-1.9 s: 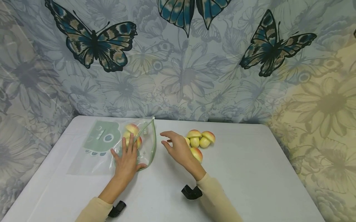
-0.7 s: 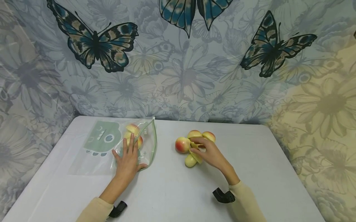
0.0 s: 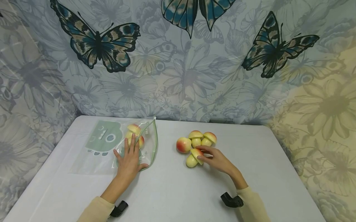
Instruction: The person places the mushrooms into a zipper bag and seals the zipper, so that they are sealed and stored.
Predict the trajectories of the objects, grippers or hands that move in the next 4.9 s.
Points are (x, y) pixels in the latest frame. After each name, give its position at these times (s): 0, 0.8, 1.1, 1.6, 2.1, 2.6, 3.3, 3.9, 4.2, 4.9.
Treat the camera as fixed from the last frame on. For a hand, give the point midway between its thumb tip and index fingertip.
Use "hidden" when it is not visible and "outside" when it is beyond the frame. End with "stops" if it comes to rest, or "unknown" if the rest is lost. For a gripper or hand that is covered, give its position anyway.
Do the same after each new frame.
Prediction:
yellow and red toy mushroom: (195, 158) (196, 161) (196, 159) (192, 149) (185, 143) (165, 134) (153, 138) stops
right hand: (202, 153) (203, 158) (204, 155) (201, 146) (193, 139) (174, 134) (160, 137) stops

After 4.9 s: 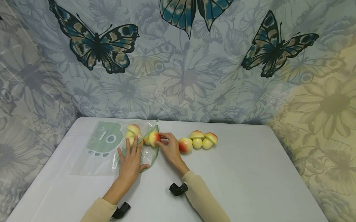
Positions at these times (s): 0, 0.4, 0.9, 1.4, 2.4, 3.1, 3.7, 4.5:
yellow and red toy mushroom: (153, 139) (153, 137) (148, 133) stops
right hand: (162, 138) (161, 138) (157, 140) (160, 139) (194, 123) (210, 129) (214, 132) (220, 133)

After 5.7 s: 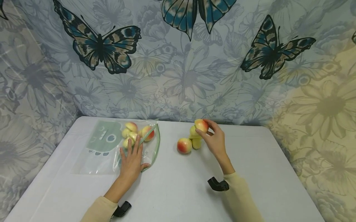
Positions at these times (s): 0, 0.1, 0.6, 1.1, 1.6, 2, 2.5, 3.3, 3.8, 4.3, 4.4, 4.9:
yellow and red toy mushroom: (199, 128) (196, 128) (180, 129) (167, 133) (159, 139) (159, 139) (158, 138) (153, 139) (150, 139) (145, 139) stops
right hand: (205, 125) (202, 125) (186, 127) (171, 131) (162, 137) (162, 137) (163, 136) (162, 139) (160, 140) (157, 142) stops

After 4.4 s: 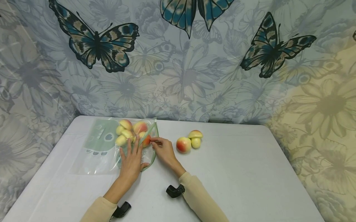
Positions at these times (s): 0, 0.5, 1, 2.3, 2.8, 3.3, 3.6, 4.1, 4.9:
yellow and red toy mushroom: (195, 139) (195, 139) (195, 139) (194, 138) (197, 139) (199, 133) (196, 132) (184, 131) (162, 133)
right hand: (155, 142) (156, 141) (173, 130) (198, 131) (201, 133) (205, 128) (203, 126) (190, 127) (170, 129)

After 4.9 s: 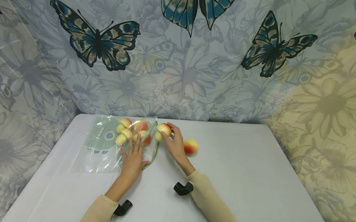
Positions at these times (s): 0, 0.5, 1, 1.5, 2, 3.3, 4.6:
yellow and red toy mushroom: (162, 131) (160, 132) (157, 138) (158, 137) (155, 139) (148, 139) (145, 139)
right hand: (170, 128) (166, 129) (164, 133) (165, 132) (163, 134) (159, 141) (171, 135)

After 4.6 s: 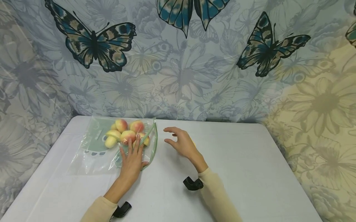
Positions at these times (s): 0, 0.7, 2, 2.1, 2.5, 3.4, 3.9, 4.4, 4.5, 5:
yellow and red toy mushroom: (188, 147) (188, 147) (184, 140) (183, 139) (177, 136) (159, 135) (157, 137) (153, 138) stops
right hand: (169, 135) (190, 138) (189, 138) (188, 137) (182, 134) (163, 134) (167, 134) (165, 136) stops

